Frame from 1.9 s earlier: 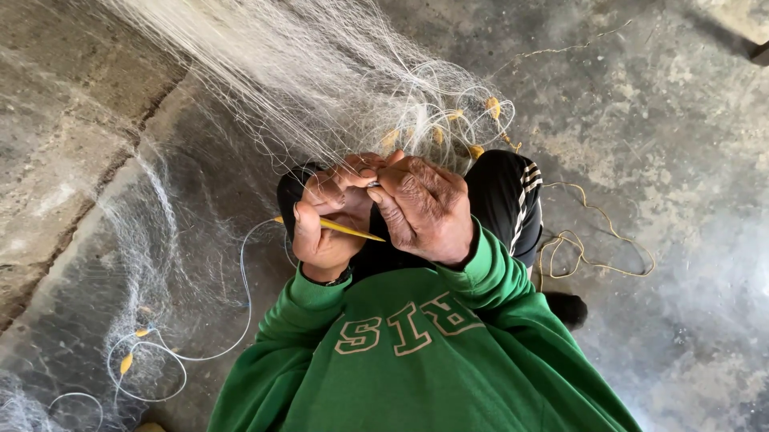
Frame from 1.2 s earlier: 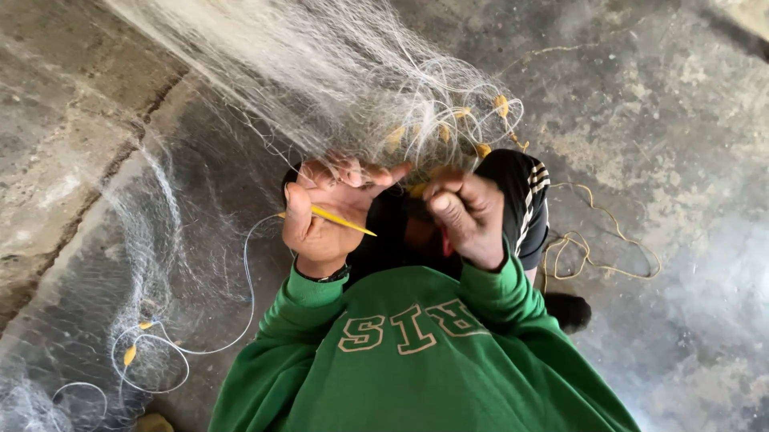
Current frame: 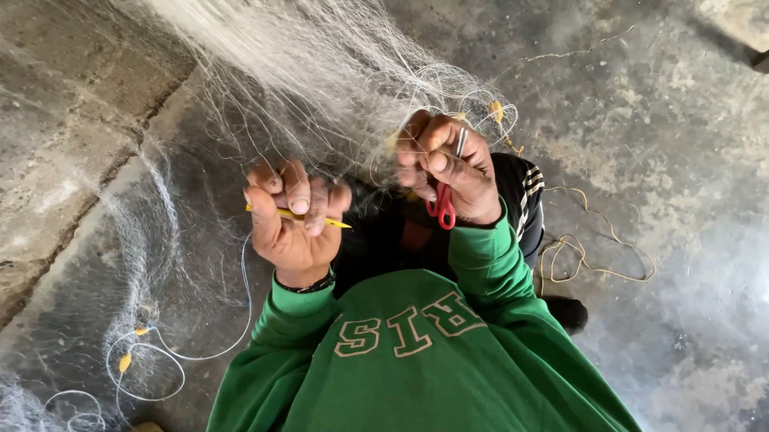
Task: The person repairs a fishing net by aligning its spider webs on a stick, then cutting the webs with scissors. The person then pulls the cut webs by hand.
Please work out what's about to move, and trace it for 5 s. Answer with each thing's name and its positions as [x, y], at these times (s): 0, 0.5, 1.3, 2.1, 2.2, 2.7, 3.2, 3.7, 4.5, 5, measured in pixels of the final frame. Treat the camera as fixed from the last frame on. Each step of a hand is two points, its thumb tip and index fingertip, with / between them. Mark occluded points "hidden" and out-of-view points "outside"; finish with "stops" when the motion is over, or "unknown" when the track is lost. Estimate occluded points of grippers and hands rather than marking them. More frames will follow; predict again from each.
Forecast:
white fishing net with yellow floats: [315, 78] [305, 79] [304, 78] [301, 79] [302, 81] [300, 83] [303, 81] [300, 85] [300, 84] [310, 86]
yellow netting needle stick: [300, 216] [306, 209] [314, 215] [305, 213] [304, 213] [300, 206] [300, 212] [297, 205] [295, 204] [303, 193]
small red-handled scissors: [447, 190] [430, 202] [420, 192] [398, 207] [391, 203] [435, 170] [394, 194] [415, 185] [458, 182] [445, 196]
left hand: [252, 195]/[271, 191] [351, 200]/[318, 184] [360, 192]/[329, 206] [340, 195]/[315, 207] [337, 191]/[313, 207] [338, 186]/[312, 199] [342, 191]/[325, 201] [335, 180]/[304, 197] [334, 177]/[303, 199] [328, 173]/[313, 174]
right hand: [437, 158]/[434, 161] [417, 161]/[411, 171] [391, 154]/[387, 165] [353, 191]/[348, 183] [358, 185]/[350, 188] [396, 168]/[392, 168] [353, 183]/[348, 185] [377, 162]/[375, 166] [511, 116]/[443, 126] [468, 138]/[444, 164]

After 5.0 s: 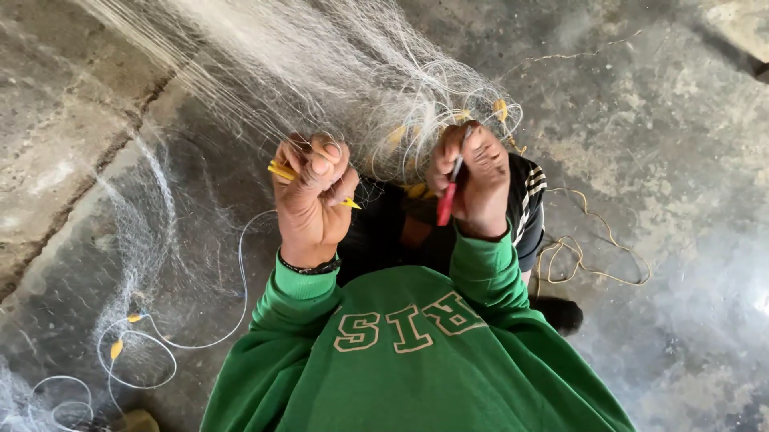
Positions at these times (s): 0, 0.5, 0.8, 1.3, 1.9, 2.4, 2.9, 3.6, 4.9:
white fishing net with yellow floats: [318, 74] [312, 72] [308, 71] [311, 70] [307, 70] [305, 74] [300, 74] stops
yellow netting needle stick: [308, 184] [295, 208] [296, 215] [296, 216] [308, 235] [310, 238] [307, 239] [308, 238] hidden
small red-handled scissors: [449, 192] [390, 181] [374, 187] [372, 186] [365, 193] [358, 195] [352, 195] [360, 191] [351, 185]
left hand: [333, 164]/[318, 165] [345, 173]/[323, 199] [350, 184]/[319, 212] [352, 185]/[322, 215] [347, 193]/[329, 229] [346, 193]/[328, 229] [344, 196]/[326, 231] [348, 193]/[328, 233] [350, 183]/[333, 223]
right hand: [476, 134]/[450, 159] [387, 192]/[374, 176] [372, 199]/[375, 190] [370, 192]/[380, 187] [362, 205]/[371, 195] [352, 197]/[358, 196] [349, 199]/[354, 195] [360, 200]/[362, 194] [349, 193]/[358, 189]

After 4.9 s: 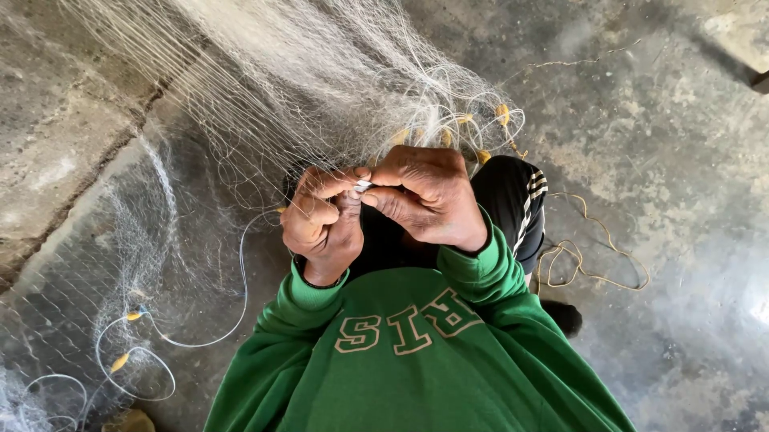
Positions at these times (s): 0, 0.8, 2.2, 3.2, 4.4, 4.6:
white fishing net with yellow floats: [312, 78] [313, 78] [339, 88] [351, 112] [386, 141] [369, 161]
yellow netting needle stick: hidden hidden [357, 198] [456, 192] [561, 137] [543, 149]
small red-handled scissors: [363, 186] [366, 185] hidden [459, 238] [488, 200] [476, 211]
left hand: [360, 184]/[343, 224] [357, 184]/[343, 222] [327, 164]/[300, 185] [325, 187]/[311, 178] [370, 211]/[378, 173] [379, 210]/[376, 186]
right hand: [361, 194]/[369, 190] [361, 197]/[376, 188] [372, 213]/[370, 186] [448, 211]/[440, 214] [545, 148]/[530, 161] [536, 154]/[516, 167]

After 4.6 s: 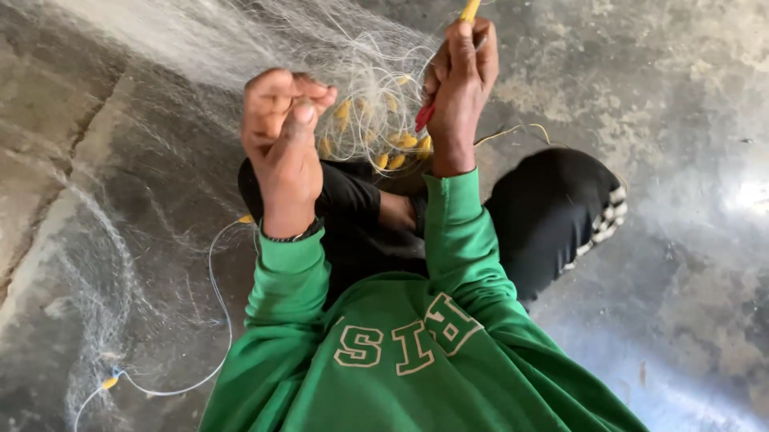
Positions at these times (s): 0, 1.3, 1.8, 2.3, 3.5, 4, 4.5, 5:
white fishing net with yellow floats: [276, 48] [250, 61] [241, 43] hidden outside outside outside outside
yellow netting needle stick: [470, 12] hidden outside hidden [447, 153] stops
small red-handled scissors: [425, 114] [547, 5] [580, 31] hidden hidden hidden outside outside
left hand: [308, 108]/[298, 84] outside outside unknown
right hand: [465, 23]/[450, 48] outside outside [511, 122]/[509, 122] [492, 124]/[492, 112] outside outside outside

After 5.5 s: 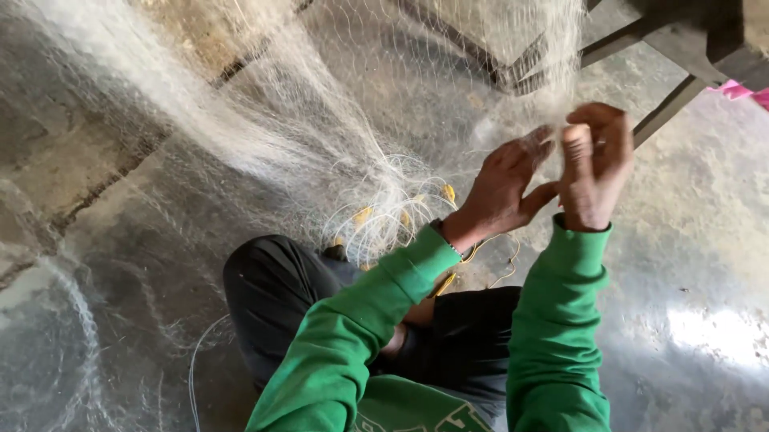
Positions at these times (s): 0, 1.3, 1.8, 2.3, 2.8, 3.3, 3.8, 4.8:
white fishing net with yellow floats: [324, 132] [345, 102] [396, 116] [404, 116] [404, 122] [394, 136] [396, 138] [352, 115]
small red-handled scissors: hidden [574, 206] [577, 210] [579, 214] [623, 208] [681, 196] [666, 195] [610, 207]
left hand: [563, 187]/[556, 143] [432, 123]/[428, 101] [534, 211]/[539, 193] [400, 166]/[399, 168] [292, 69]/[287, 63] [214, 147]/[218, 144] [251, 155]/[260, 151] [449, 180]/[446, 158]
right hand: [568, 125]/[579, 114] [622, 133]/[608, 150] [533, 139]/[545, 154] [598, 139]/[586, 165] [668, 151]/[652, 166] [743, 135]/[720, 158] [725, 131]/[706, 140] [464, 190]/[469, 177]

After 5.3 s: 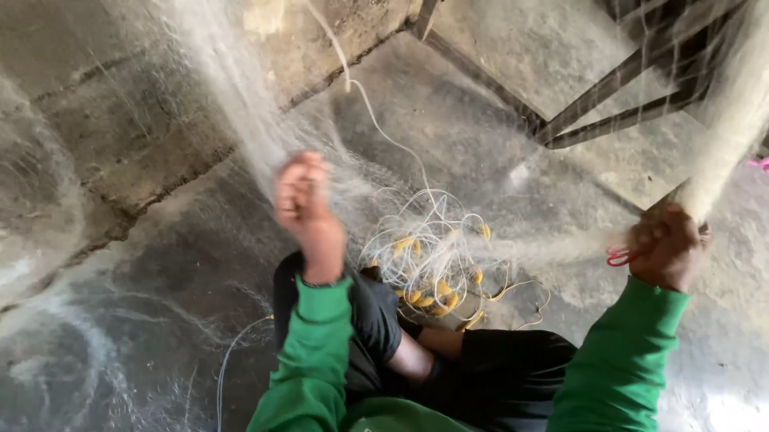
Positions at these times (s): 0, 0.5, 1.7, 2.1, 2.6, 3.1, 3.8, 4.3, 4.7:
white fishing net with yellow floats: [457, 156] [458, 162] [444, 167] [445, 172] [463, 159] [522, 88] [494, 107] [520, 116] [533, 119]
small red-handled scissors: [621, 256] [595, 245] [587, 267] [614, 283] [597, 239] [583, 223] [559, 196] [575, 188] [593, 189]
left hand: [326, 172]/[317, 167] [284, 104]/[244, 97] [227, 138]/[186, 133] [223, 80]/[178, 79] [279, 48]/[244, 47] [524, 147]/[531, 124] [362, 105]/[328, 88] [309, 132]/[304, 126] [225, 163]/[229, 170]
right hand: [659, 216]/[667, 226] [631, 206]/[640, 215] [622, 232]/[626, 249] [656, 244]/[660, 258] [653, 185]/[634, 194] [535, 128]/[558, 76] [574, 125]/[570, 148] [599, 117]/[591, 144] [619, 119]/[617, 140]

